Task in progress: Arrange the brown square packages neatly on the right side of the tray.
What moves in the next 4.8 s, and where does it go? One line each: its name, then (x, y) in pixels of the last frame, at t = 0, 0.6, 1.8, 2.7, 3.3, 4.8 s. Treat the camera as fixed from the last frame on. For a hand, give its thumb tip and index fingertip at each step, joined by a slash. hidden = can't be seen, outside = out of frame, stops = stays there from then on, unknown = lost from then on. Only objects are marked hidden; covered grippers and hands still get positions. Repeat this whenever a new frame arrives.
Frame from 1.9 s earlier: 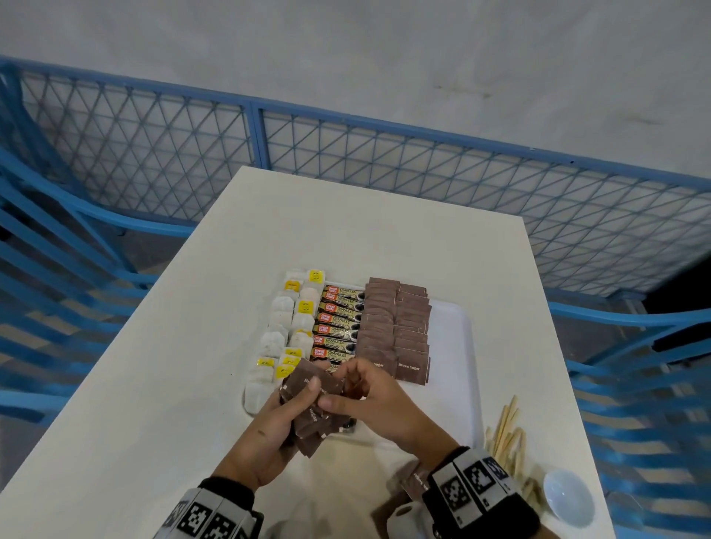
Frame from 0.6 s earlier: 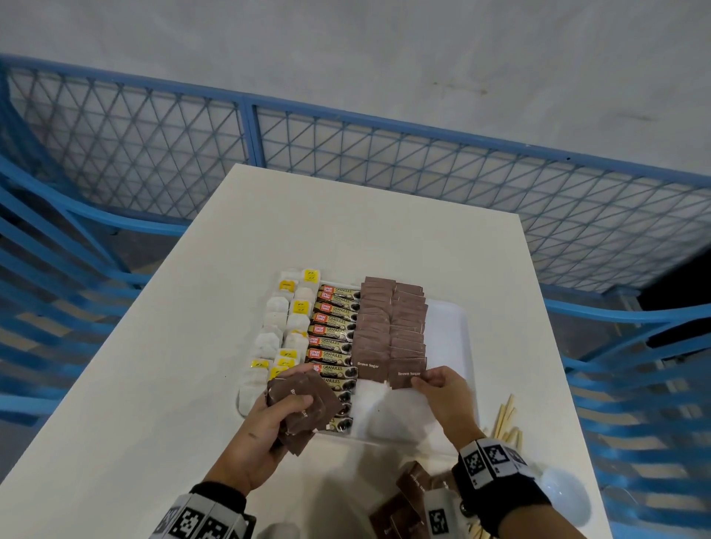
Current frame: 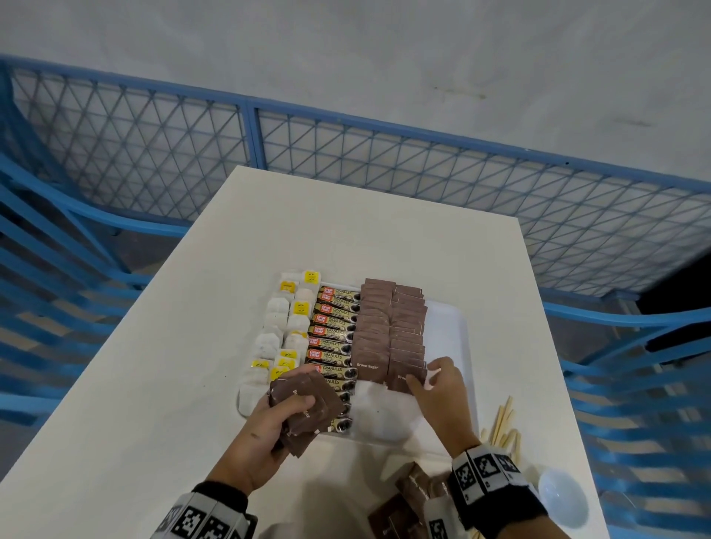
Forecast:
brown sugar packet: hidden (315, 379) (372, 375) hidden hidden hidden
brown sugar packet: hidden hidden (309, 395) (325, 391) (376, 376) hidden
left hand: (315, 407)/(323, 369) (328, 399)/(334, 384) (303, 402)/(313, 375) (324, 407)/(323, 374) (313, 406)/(315, 371) (316, 427)/(328, 389)
right hand: (410, 375)/(427, 369) (317, 400)/(333, 394) (385, 374)/(387, 370) (327, 402)/(339, 398) (380, 384)/(389, 381) (363, 393)/(368, 393)

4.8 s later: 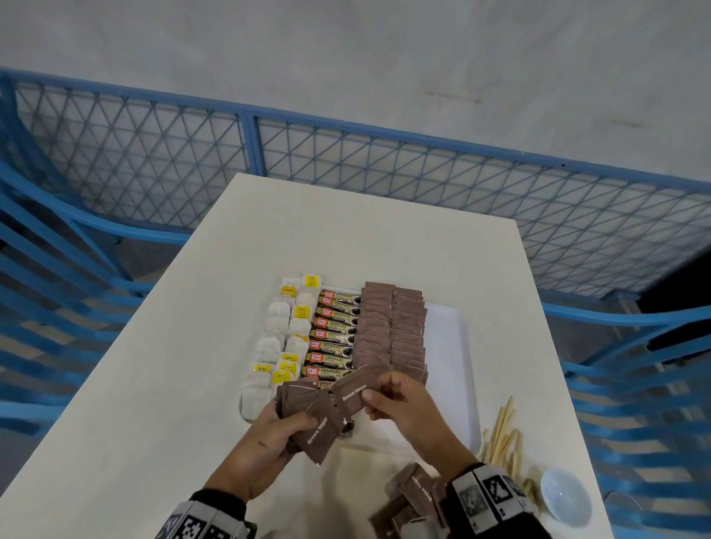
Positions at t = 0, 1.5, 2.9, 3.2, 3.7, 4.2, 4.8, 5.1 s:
stack of brown sugar packets: (308, 417) (313, 407) (297, 405) (301, 404) (312, 405) (302, 407) stops
brown sugar packet: (357, 390) (411, 386) (415, 384) (415, 384) (415, 384) hidden hidden hidden
brown sugar packet: hidden (331, 405) (374, 391) (371, 394) hidden hidden (372, 394) (372, 394)
brown sugar packet: hidden hidden hidden hidden (337, 399) (367, 398) (415, 393) (411, 390)
left hand: (318, 428)/(330, 391) (327, 411)/(326, 384) (308, 401)/(317, 385) (316, 405)/(322, 385) (341, 406)/(334, 383) (314, 405)/(331, 394) (326, 403)/(327, 387) (322, 400)/(327, 391)
right hand: (365, 395)/(370, 394) (421, 396)/(426, 383) (389, 403)/(391, 398) (389, 402)/(392, 400) (351, 384)/(354, 402) (375, 404)/(377, 402) (423, 399)/(431, 400) (419, 392)/(428, 396)

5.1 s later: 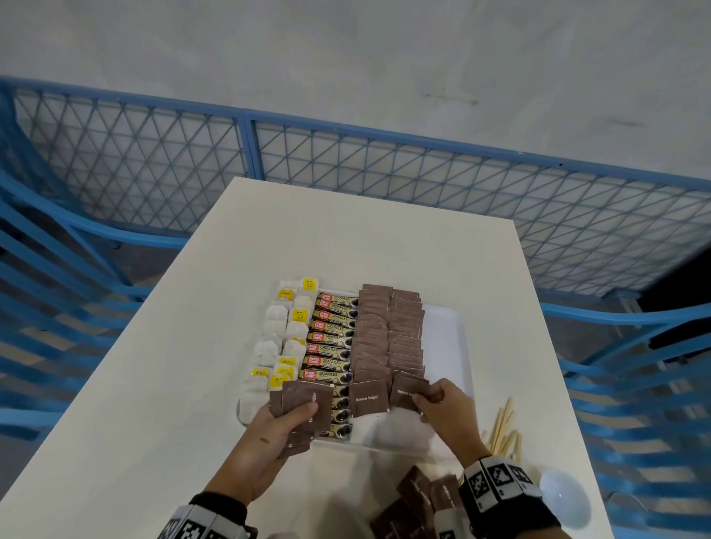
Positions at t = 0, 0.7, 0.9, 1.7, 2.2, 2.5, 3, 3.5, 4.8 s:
stack of brown sugar packets: (302, 411) (310, 412) (303, 418) (303, 416) (313, 418) (319, 423) (319, 427) (325, 423) (340, 415)
brown sugar packet: hidden (324, 403) (330, 406) (370, 402) (366, 406) (368, 407) stops
brown sugar packet: hidden hidden hidden hidden (329, 413) (340, 415) (406, 402) (408, 405) (401, 405)
left hand: (318, 404)/(324, 394) (336, 413)/(335, 395) (320, 405)/(331, 398) (325, 414)/(328, 389) (334, 417)/(338, 397) (334, 410)/(346, 406) (337, 428)/(341, 413) (339, 422)/(345, 412) (352, 409)/(359, 398)
right hand: (417, 395)/(426, 399) (331, 410)/(333, 390) (338, 415)/(333, 382) (375, 408)/(385, 405) (368, 382)/(376, 380) (344, 410)/(341, 390) (415, 407)/(420, 407) (418, 408)/(432, 410) (434, 406)/(434, 403)

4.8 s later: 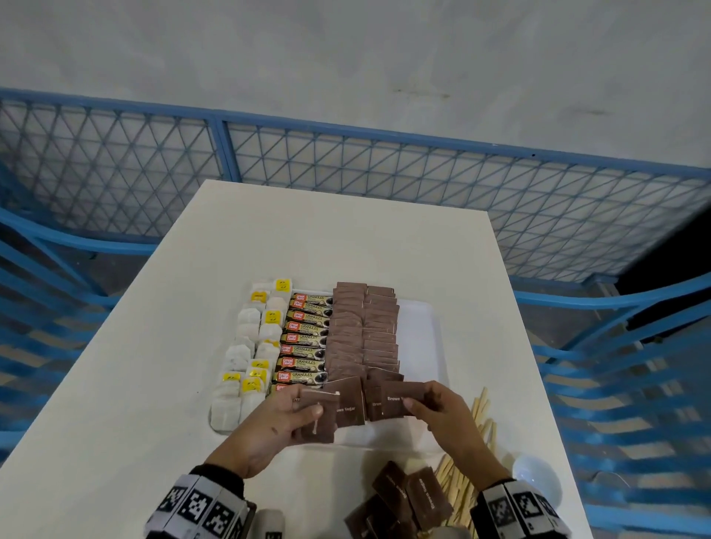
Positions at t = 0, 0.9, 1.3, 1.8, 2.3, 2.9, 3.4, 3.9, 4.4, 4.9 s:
stack of brown sugar packets: (315, 416) (349, 407) (345, 415) stops
loose bunch of brown sugar packets: (398, 502) (398, 502) (398, 502) (398, 512) outside outside outside (388, 475) (370, 461) (352, 436)
brown sugar packet: (403, 399) (386, 407) stops
left hand: (323, 409)/(330, 397) (348, 416)/(350, 396) (371, 439)/(372, 438) (388, 472)/(393, 454) (349, 445)/(362, 438) (380, 489)/(367, 483) outside outside/(346, 529) (334, 461)/(325, 449) (343, 432)/(339, 439)
right hand: (407, 401)/(407, 397) (388, 411)/(395, 392) (407, 414)/(408, 413) (420, 484)/(418, 457) (412, 454)/(413, 455) (370, 488)/(366, 485) outside/(371, 491) (386, 464)/(394, 458) (391, 433)/(374, 415) (360, 414)/(354, 408)

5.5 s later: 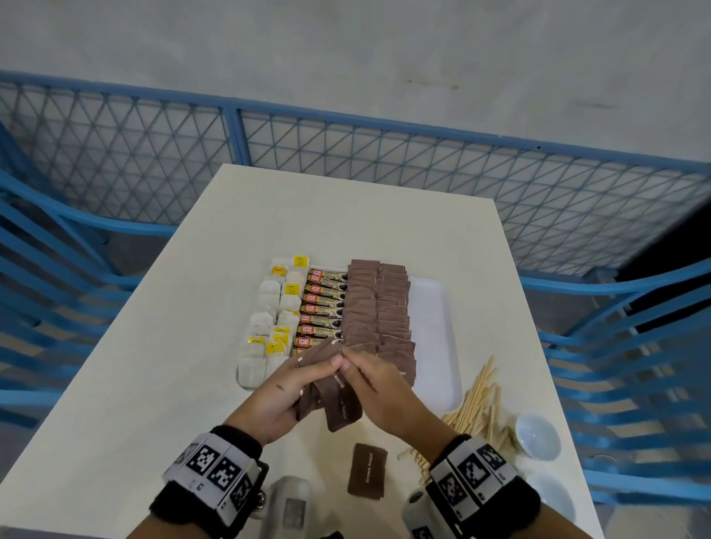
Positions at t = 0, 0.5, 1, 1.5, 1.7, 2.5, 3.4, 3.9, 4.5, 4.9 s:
loose bunch of brown sugar packets: (329, 386) (300, 389) (348, 434) (322, 404) (293, 389) (285, 387) (277, 385) (287, 379) (316, 384) (314, 387)
brown sugar packet: hidden hidden hidden (370, 415) (376, 394) (362, 387) stops
brown sugar packet: (368, 470) (369, 464) (365, 459) (348, 423) (324, 390) (326, 374) (402, 368) (397, 372) (402, 369) hidden
left hand: (344, 358)/(355, 349) (318, 381)/(321, 363) (363, 452)/(361, 427) (347, 407)/(346, 406) (318, 383)/(315, 385) (312, 373)/(312, 371) (296, 362)/(298, 362) (304, 357)/(308, 359) (334, 346)/(353, 354) (333, 380)/(342, 377)
right hand: (341, 361)/(328, 359) (365, 472)/(363, 427) (376, 434)/(369, 421) (377, 408)/(378, 406) (389, 392)/(392, 389) (372, 379)/(382, 375) (413, 370)/(408, 365) (410, 376)/(418, 377) (319, 387)/(327, 343) (366, 365)/(368, 357)

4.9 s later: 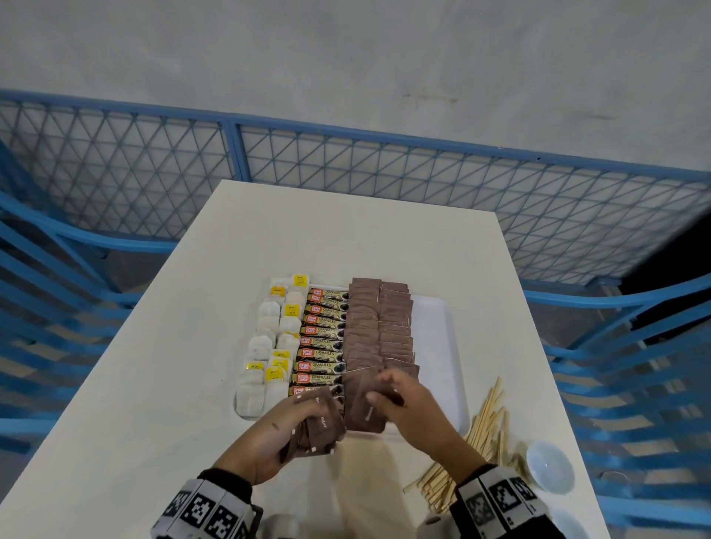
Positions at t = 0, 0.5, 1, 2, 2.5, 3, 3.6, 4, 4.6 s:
loose bunch of brown sugar packets: (314, 422) (302, 420) (311, 419) (293, 416) (311, 410) (316, 418) (295, 422) (309, 414) (309, 432)
brown sugar packet: (372, 407) (407, 404) (403, 409) (404, 412) (401, 415) hidden hidden hidden hidden
brown sugar packet: hidden hidden hidden hidden hidden (354, 393) (400, 418) hidden hidden
left hand: (334, 412)/(344, 409) (318, 410)/(323, 401) (327, 409)/(328, 397) (300, 414)/(313, 396) (322, 403)/(330, 386) (332, 383)/(341, 385) (316, 388)/(329, 389) (321, 382)/(342, 372) (330, 382)/(349, 372)
right hand: (369, 394)/(370, 385) (411, 407)/(421, 406) (408, 401)/(425, 389) (410, 412)/(415, 404) (398, 402)/(408, 379) (356, 397)/(361, 397) (405, 419)/(412, 413) (375, 391)/(382, 388) (369, 395)/(370, 384)

